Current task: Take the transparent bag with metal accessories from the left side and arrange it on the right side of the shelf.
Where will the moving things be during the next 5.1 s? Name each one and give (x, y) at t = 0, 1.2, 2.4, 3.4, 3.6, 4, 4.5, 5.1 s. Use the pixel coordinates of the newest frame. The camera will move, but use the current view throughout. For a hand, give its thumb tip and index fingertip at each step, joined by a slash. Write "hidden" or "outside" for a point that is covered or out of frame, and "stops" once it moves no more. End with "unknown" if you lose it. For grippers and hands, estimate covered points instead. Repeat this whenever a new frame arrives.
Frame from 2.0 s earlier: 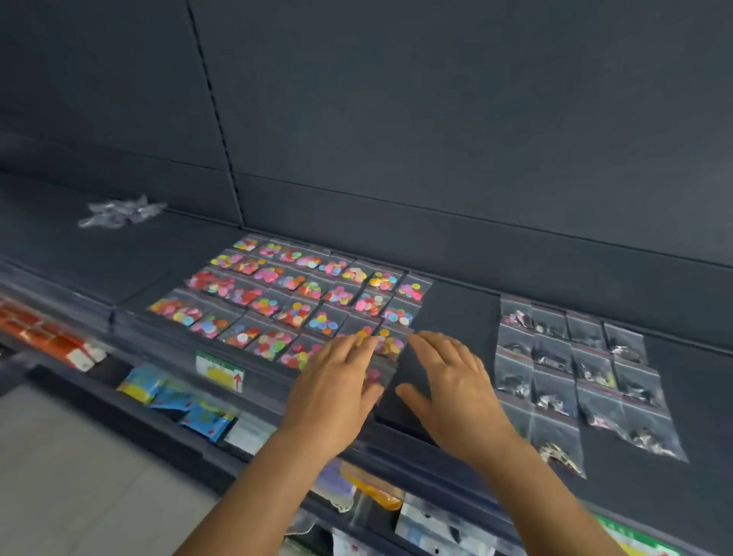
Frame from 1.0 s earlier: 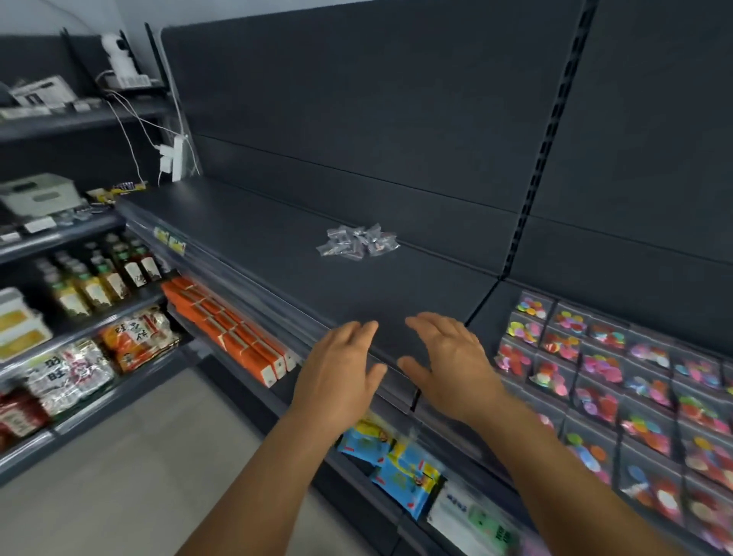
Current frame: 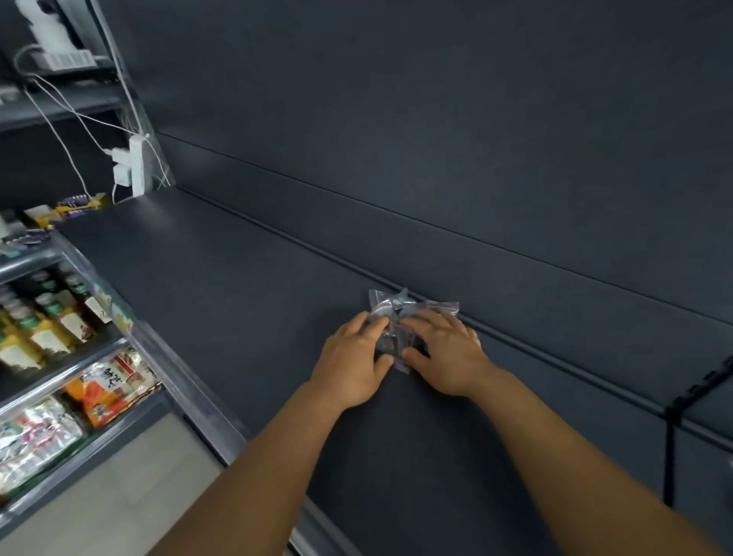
left hand: (394, 352)/(386, 308) (392, 385)/(401, 374) unknown
right hand: (400, 347)/(399, 312) (449, 377)/(438, 378) unknown

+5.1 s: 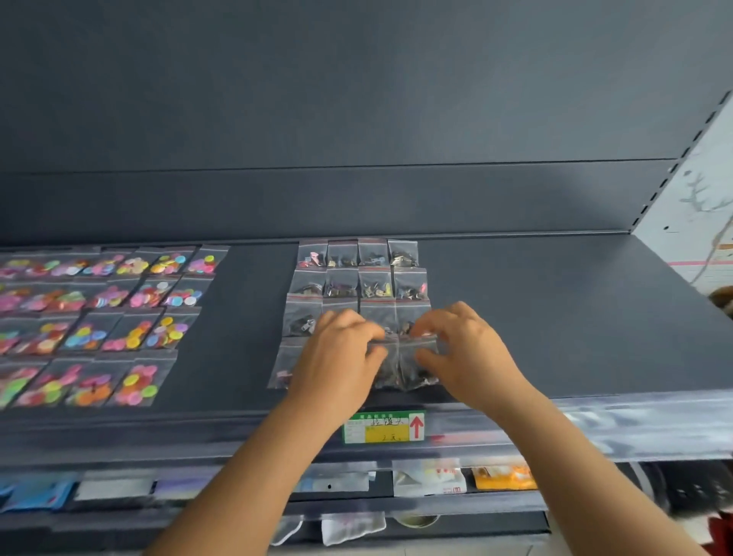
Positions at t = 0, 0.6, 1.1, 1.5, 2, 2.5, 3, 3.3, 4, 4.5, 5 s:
left hand: (386, 336)/(388, 318) (390, 365)/(391, 332) (238, 358)/(216, 302) outside outside outside outside outside outside outside outside
right hand: (417, 346)/(410, 330) (403, 367)/(401, 354) (250, 369)/(257, 300) outside outside outside outside outside outside outside outside

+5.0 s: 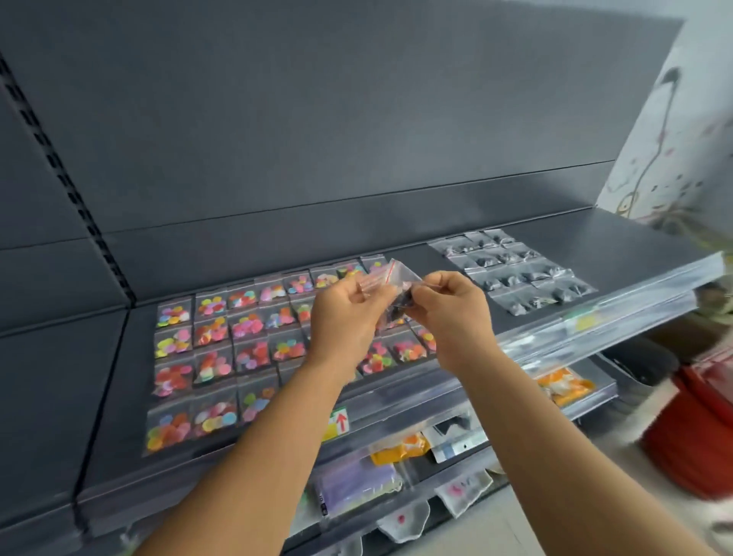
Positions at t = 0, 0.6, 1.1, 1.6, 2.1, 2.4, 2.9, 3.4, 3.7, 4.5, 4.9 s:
clear bag of metal zipper pulls: (381, 287) (525, 272) (533, 245) (508, 230) (503, 245) (499, 243) (497, 241) (505, 237) stops
clear bag of metal zipper pulls: (401, 293) (554, 280) (554, 247) (543, 225) (524, 235) (523, 235) (520, 234) (524, 230) stops
left hand: (394, 282)/(395, 288) (545, 268)/(550, 262) (547, 222)/(552, 225) (516, 208)/(523, 208) (511, 221)/(504, 215) (521, 237)/(516, 236) (515, 237)/(513, 237) (522, 229)/(508, 215) (504, 227)/(485, 205) (336, 376)/(290, 342) (162, 483)/(79, 459)
right hand: (414, 291)/(419, 286) (574, 270)/(570, 266) (566, 226)/(563, 231) (557, 214)/(557, 222) (537, 221)/(533, 219) (538, 230)/(531, 234) (531, 231)/(526, 234) (529, 225)/(519, 217) (510, 229)/(499, 207) (340, 372)/(312, 328) (181, 470)/(143, 420)

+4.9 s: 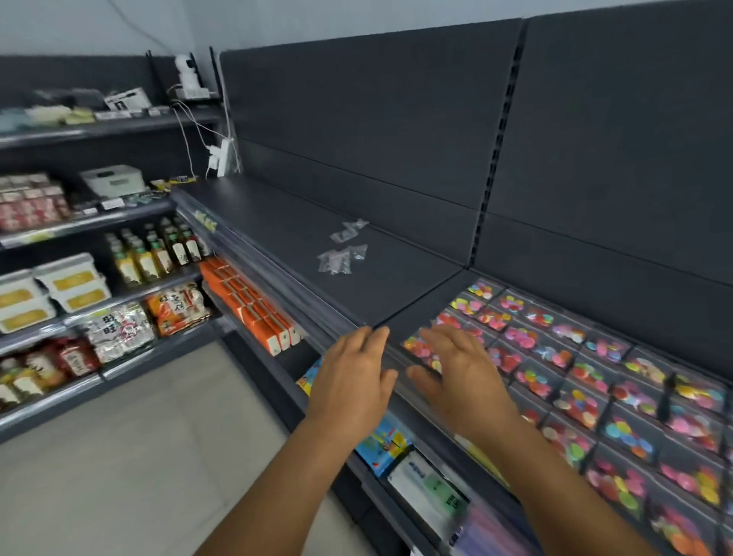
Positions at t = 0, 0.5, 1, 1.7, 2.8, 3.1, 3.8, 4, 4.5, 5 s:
clear bag of metal accessories: hidden hidden hidden (334, 258) (523, 323) (720, 464) outside hidden hidden outside
clear bag of metal accessories: hidden hidden hidden (325, 233) (501, 299) outside hidden hidden hidden hidden
left hand: (397, 358)/(385, 310) (338, 274)/(330, 249) (326, 257)/(333, 242) (332, 259)/(329, 252) (536, 308)/(540, 310) outside unknown
right hand: (408, 364)/(418, 323) (351, 272)/(360, 254) (339, 262)/(353, 263) (353, 256)/(350, 253) (531, 338)/(537, 333) outside unknown

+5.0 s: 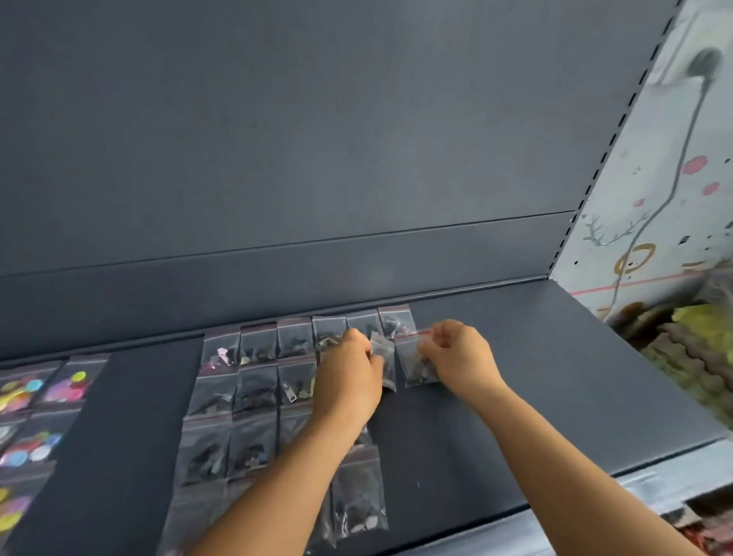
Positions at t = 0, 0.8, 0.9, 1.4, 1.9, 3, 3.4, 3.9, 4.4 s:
left hand: (376, 348)/(369, 347) (386, 370)/(386, 352) (384, 370)/(384, 356) (342, 372)/(326, 324) outside unknown
right hand: (424, 345)/(423, 342) (409, 367)/(401, 364) (409, 366)/(401, 364) (355, 376)/(354, 336) outside outside outside outside outside

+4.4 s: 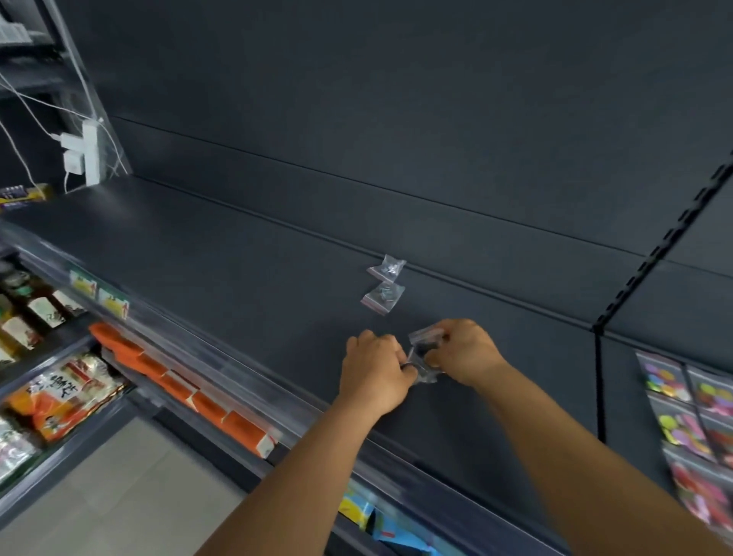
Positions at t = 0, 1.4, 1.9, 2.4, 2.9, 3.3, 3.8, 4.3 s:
small clear zip bag of metal parts: (417, 367) outside hidden hidden hidden hidden hidden hidden
small clear zip bag of dark clips: (426, 346) outside hidden hidden hidden hidden hidden hidden
left hand: (413, 362)/(403, 357) outside unknown
right hand: (432, 356)/(427, 347) outside unknown

